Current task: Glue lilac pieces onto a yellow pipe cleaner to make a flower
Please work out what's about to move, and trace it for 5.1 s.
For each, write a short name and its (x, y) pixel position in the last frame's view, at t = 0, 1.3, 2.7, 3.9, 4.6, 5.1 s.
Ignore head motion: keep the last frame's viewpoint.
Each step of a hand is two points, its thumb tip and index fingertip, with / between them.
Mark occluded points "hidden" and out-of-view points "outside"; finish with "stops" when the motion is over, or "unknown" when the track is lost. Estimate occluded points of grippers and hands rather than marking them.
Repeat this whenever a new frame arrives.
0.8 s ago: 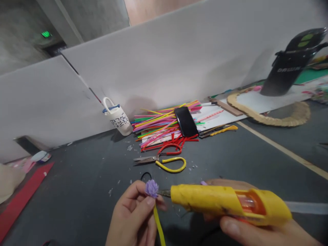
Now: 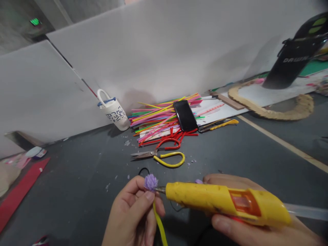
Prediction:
lilac flower on yellow pipe cleaner: (151, 184) (151, 183) (144, 178) (166, 170) (169, 170) (169, 170)
small yellow hot glue gun: (228, 201) (223, 196) hidden (212, 188) stops
left hand: (158, 186)/(155, 196) (156, 186)/(154, 197) (150, 178)/(148, 190) (169, 174)/(171, 187) (175, 172)/(171, 185) (177, 172)/(172, 186)
right hand: (213, 218)/(202, 195) (207, 209)/(198, 187) unknown

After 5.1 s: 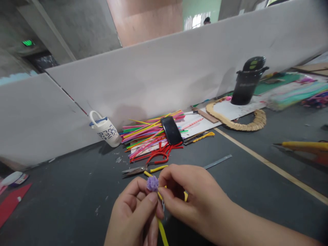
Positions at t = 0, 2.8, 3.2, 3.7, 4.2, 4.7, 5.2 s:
lilac flower on yellow pipe cleaner: (153, 185) (149, 185) (144, 183) (139, 187) (135, 183) (148, 165) (145, 155)
left hand: (158, 186)/(156, 199) (159, 188)/(153, 194) (151, 191)/(146, 181) (148, 189)/(143, 191) (142, 189)/(141, 189) (145, 176)/(143, 181) (145, 163)/(145, 160)
right hand: (161, 191)/(161, 197) (165, 172)/(171, 187) (150, 202)/(154, 205) (152, 197)/(153, 201) (142, 203)/(149, 202) (152, 182)/(159, 187) (146, 171)/(156, 174)

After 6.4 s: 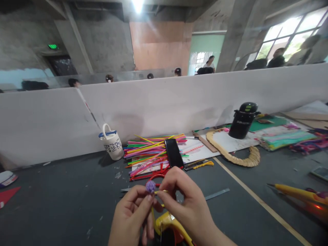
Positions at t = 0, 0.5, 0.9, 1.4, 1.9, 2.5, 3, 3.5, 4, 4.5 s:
lilac flower on yellow pipe cleaner: (151, 187) (153, 190) (149, 191) (148, 191) (130, 180) (120, 175) (133, 180) (125, 173) (134, 171) (142, 178)
left hand: (154, 192)/(155, 201) (158, 198)/(157, 198) (152, 192)/(151, 197) (154, 197)/(151, 190) (137, 182)/(137, 183) (128, 178)/(130, 182) (139, 182)/(142, 185) (135, 178)/(139, 184) (144, 185)/(144, 187) (151, 191)/(150, 193)
right hand: (158, 191)/(160, 193) (161, 194)/(158, 199) (149, 205)/(148, 208) (148, 209)/(152, 209) (141, 208)/(154, 222) (148, 204)/(158, 222) (141, 211)/(155, 218) (138, 215)/(145, 224) (144, 215)/(146, 221) (145, 201)/(152, 210)

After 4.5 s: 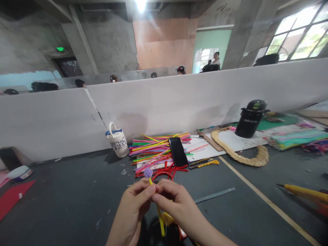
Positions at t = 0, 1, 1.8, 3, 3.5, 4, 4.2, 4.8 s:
lilac flower on yellow pipe cleaner: (148, 174) (134, 168) (148, 183) (162, 199) (170, 204) (167, 199) (165, 195) (159, 190)
left hand: (157, 186)/(155, 188) (142, 176)/(143, 183) (153, 189)/(151, 188) unknown
right hand: (151, 196)/(158, 204) (148, 217)/(159, 226) (149, 213)/(159, 221) (167, 209)/(159, 189) (169, 213)/(162, 205) (170, 202)/(164, 197) (169, 197)/(164, 190) (168, 199)/(163, 199)

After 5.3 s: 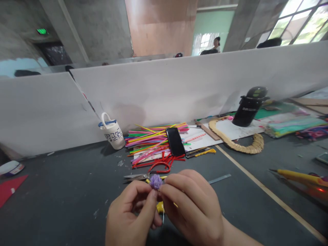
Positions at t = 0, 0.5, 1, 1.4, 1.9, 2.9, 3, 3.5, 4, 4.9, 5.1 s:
lilac flower on yellow pipe cleaner: (156, 182) (149, 182) (145, 184) (130, 214) (132, 219) (133, 216) stops
small yellow hot glue gun: (161, 207) (161, 207) (175, 201) (184, 192) (185, 200) (187, 219) (187, 219) stops
left hand: (159, 189)/(158, 198) (151, 187)/(152, 196) (146, 189)/(146, 197) (133, 219)/(128, 231) (130, 227)/(131, 236) (131, 224)/(132, 233) stops
right hand: (166, 194)/(159, 193) (181, 194)/(169, 193) (179, 208)/(181, 205) (187, 210)/(184, 202) unknown

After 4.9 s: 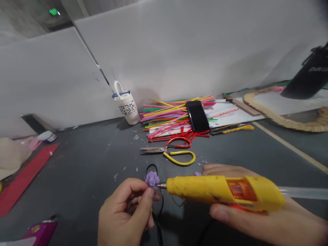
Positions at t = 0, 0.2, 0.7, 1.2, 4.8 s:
lilac flower on yellow pipe cleaner: (152, 180) (152, 180) (152, 179) (143, 173) (186, 131)
small yellow hot glue gun: (224, 191) (225, 191) (225, 192) (201, 172) (251, 198)
left hand: (150, 187)/(152, 195) (150, 187)/(152, 196) (150, 187)/(152, 194) (147, 177)/(142, 188) (198, 138)/(184, 136)
right hand: (209, 210)/(193, 177) (207, 210)/(192, 179) (209, 209)/(198, 188) (203, 191)/(189, 184) (202, 151)/(208, 158)

